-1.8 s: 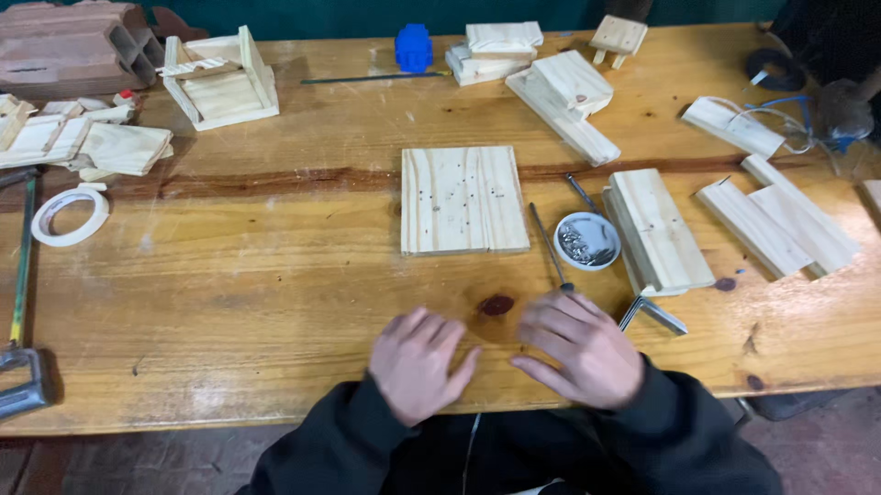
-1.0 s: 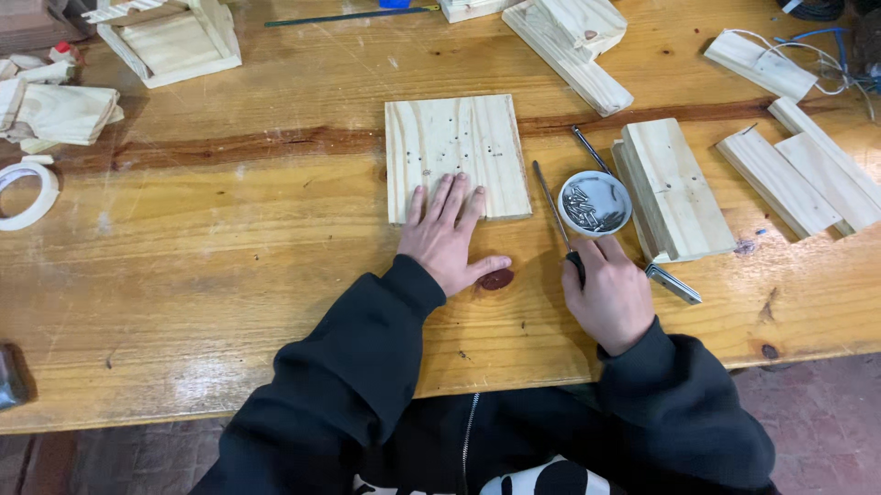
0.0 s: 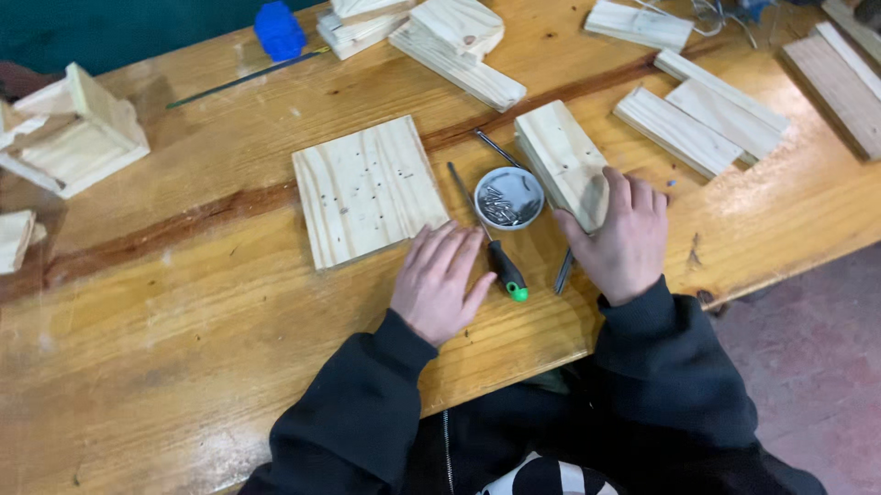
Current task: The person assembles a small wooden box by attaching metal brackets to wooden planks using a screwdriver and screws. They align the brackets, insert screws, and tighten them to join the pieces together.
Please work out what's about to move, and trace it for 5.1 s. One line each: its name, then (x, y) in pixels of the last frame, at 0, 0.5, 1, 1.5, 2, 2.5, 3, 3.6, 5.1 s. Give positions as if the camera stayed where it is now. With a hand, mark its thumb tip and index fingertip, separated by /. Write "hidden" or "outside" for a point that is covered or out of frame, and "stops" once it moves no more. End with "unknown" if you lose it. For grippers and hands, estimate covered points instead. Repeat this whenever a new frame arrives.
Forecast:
short pine plank with drilled holes: (569, 165) (479, 238) (426, 297) (418, 288) (416, 288) (408, 293) (408, 293) (408, 293) (428, 349)
metal L-bracket: (564, 268) (564, 268) (564, 268) (564, 268) (564, 268) (564, 268) (589, 250) (558, 262) (430, 293)
left hand: (495, 276)/(481, 229) (474, 291)/(453, 227) (437, 341)/(419, 253) (430, 325)/(409, 261) (444, 320)/(422, 272) (570, 328)/(566, 287) (577, 329)/(571, 287) (561, 293)/(553, 251) (414, 364)/(424, 302)
right hand: (561, 212)/(611, 170) (502, 285)/(524, 212) (475, 320)/(462, 265) (461, 317)/(459, 300) (469, 315)/(470, 309) (623, 281)/(627, 269) (618, 288)/(627, 283) (601, 258)/(589, 264) (467, 297)/(456, 284)

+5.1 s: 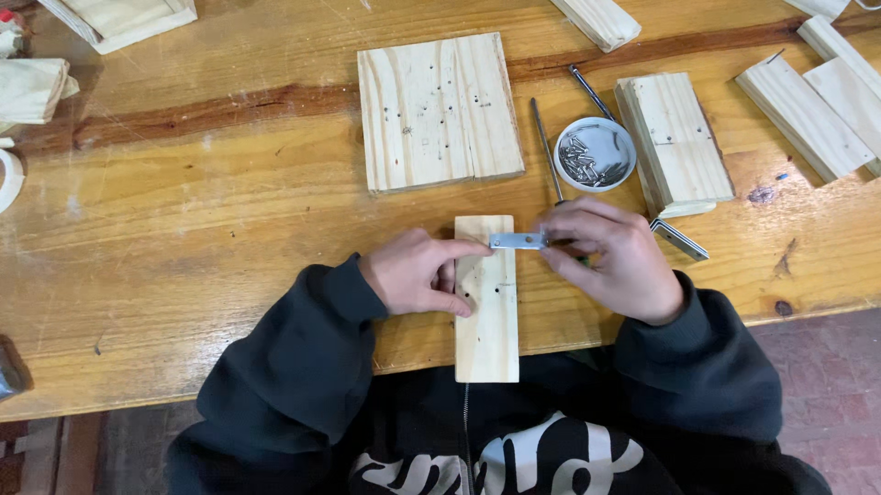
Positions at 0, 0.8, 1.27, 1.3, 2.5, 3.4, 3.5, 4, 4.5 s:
short pine plank with drilled holes: (486, 298) (522, 282) stops
metal L-bracket: (518, 241) (529, 269) (533, 270) (533, 270) (533, 269) (523, 273) stops
left hand: (469, 311)/(488, 248) (496, 303)/(509, 264) (498, 298)/(499, 278) (498, 295)/(499, 276) (497, 292)/(501, 277) (511, 260)/(507, 257) (510, 260)/(506, 259) (514, 254)/(506, 254) (513, 250)/(504, 255)
right hand: (546, 253)/(540, 237) (553, 274)/(546, 258) (553, 273)/(543, 249) (553, 273)/(543, 250) (551, 277)/(544, 250) (583, 171)/(585, 166) (586, 170)/(586, 167) (578, 168)/(576, 161) (580, 170)/(583, 169)

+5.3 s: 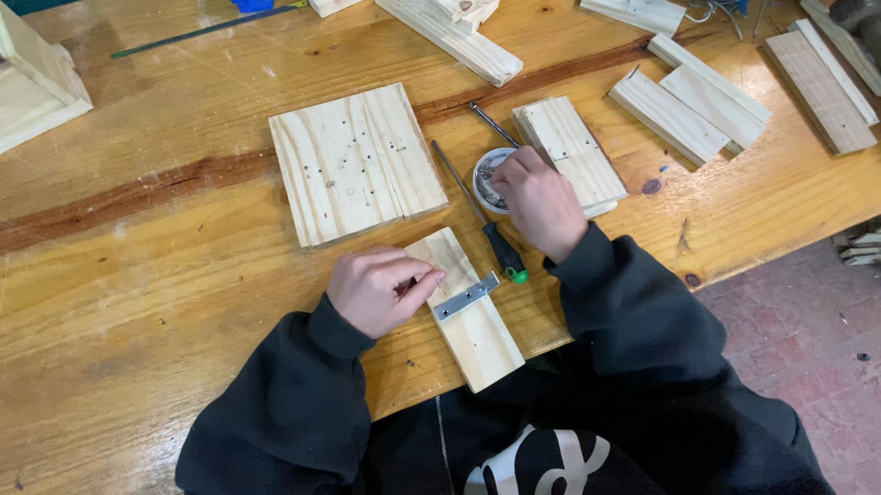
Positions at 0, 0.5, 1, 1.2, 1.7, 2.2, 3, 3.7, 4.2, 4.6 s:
small silver screw: hidden hidden (453, 281) (451, 278) (451, 283) (452, 284) (461, 290) (468, 294) stops
left hand: (443, 272)/(432, 277) (435, 267)/(448, 263) (449, 280)/(453, 280) (445, 279)/(449, 276) (449, 286)/(452, 287) (448, 291)/(446, 285) (445, 306)/(445, 269) (450, 318)/(444, 304) (450, 313)/(441, 301) (454, 310)/(451, 301)
right hand: (499, 185)/(497, 186) (442, 278)/(437, 279) (451, 279)/(445, 273) (449, 277)/(442, 272) (447, 282)/(444, 277) (449, 285)/(447, 275) (473, 294)/(441, 251) (472, 296)/(441, 253) (484, 292)/(483, 219) (483, 265)/(497, 226)

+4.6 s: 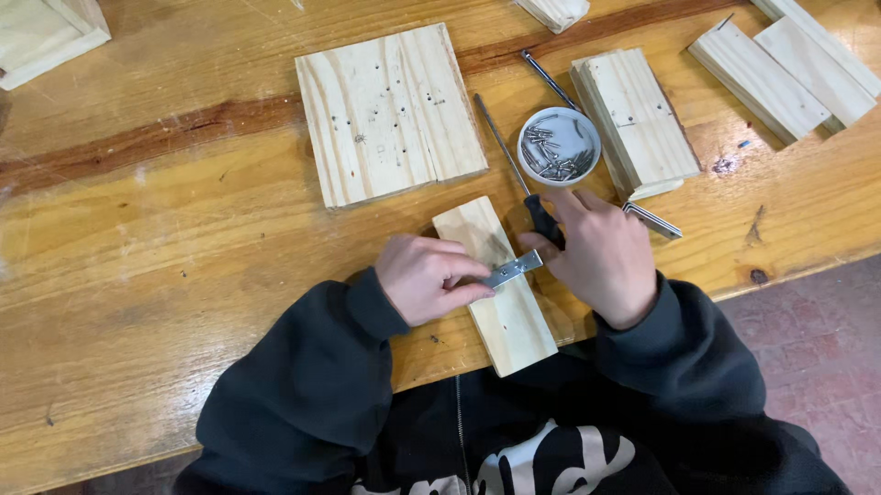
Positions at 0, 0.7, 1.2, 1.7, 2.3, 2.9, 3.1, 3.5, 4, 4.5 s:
green and black screwdriver: (531, 201) (640, 257) (590, 262) (576, 252) (567, 245) (562, 252) (564, 287) (554, 292) (561, 258) (555, 251)
right hand: (526, 241)/(545, 199) (680, 226)/outside (598, 226)/(666, 141) (572, 214)/(655, 140) (549, 219)/(607, 150) (517, 228)/(599, 148) (593, 245)/(593, 165) (518, 273)/(578, 223) (529, 213)/(603, 168) (529, 212)/(590, 170)

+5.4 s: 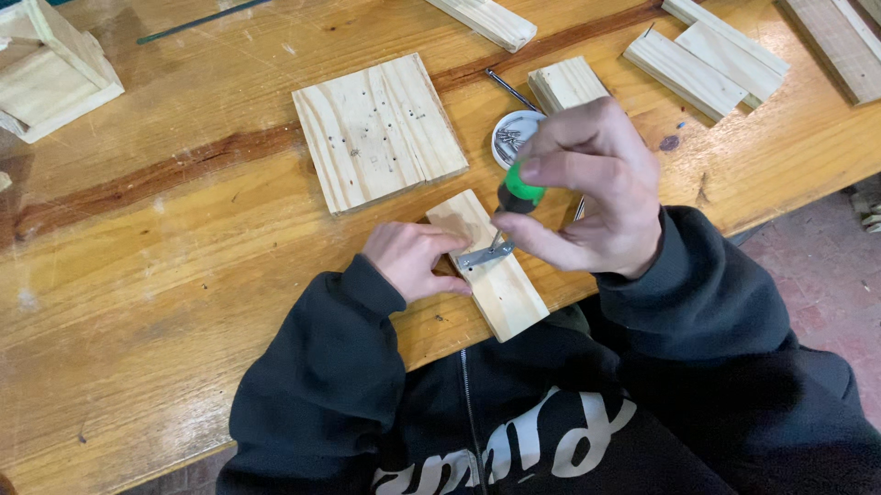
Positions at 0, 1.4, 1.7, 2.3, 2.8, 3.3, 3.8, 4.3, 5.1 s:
green and black screwdriver: (509, 213) (512, 177) (504, 181) (523, 177) (505, 180) (536, 140) (523, 186) (521, 216) (520, 214)
left hand: (473, 296)/(467, 245) (472, 295)/(454, 263) (471, 293)/(454, 263) (470, 294)/(454, 262) (471, 293)/(454, 264) (474, 292)/(457, 259) (478, 302)/(469, 236) (472, 300)/(473, 232) (477, 288)/(474, 226)
right hand: (498, 214)/(532, 166) (495, 166)/(537, 117) (492, 184)/(522, 124) (489, 188)/(538, 131) (482, 189)/(518, 129) (541, 119)/(586, 61) (527, 216)/(568, 206) (536, 237)/(547, 214) (525, 144)/(521, 142)

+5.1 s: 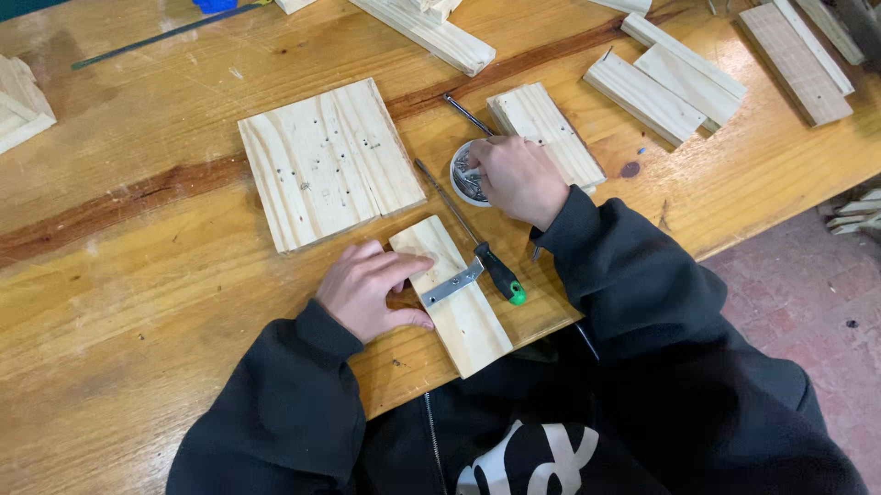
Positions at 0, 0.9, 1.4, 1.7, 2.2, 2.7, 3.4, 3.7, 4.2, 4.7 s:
metal L-bracket: (453, 285) (453, 285) (448, 286) (436, 295) (456, 279) stops
green and black screwdriver: (482, 249) (482, 249) (482, 249) (482, 249) (482, 249) (482, 249) (479, 246) (486, 230) (509, 233) (471, 256)
small silver screw: hidden hidden (422, 247) (419, 298) (423, 295) (424, 297) (428, 292) stops
left hand: (436, 330)/(433, 263) (437, 330)/(431, 261) (428, 308)/(419, 292) (424, 304)/(415, 299) (421, 297)/(410, 298) (422, 297)/(415, 294) (427, 296)/(428, 294) stops
right hand: (486, 173)/(481, 170) (471, 174)/(468, 174) (426, 246)/(412, 239) (427, 286)/(427, 291) (433, 290)/(436, 298) (430, 289)/(443, 292) (485, 267)/(496, 252) (492, 257)/(502, 235) (527, 223)/(587, 158) (476, 257)/(513, 183)

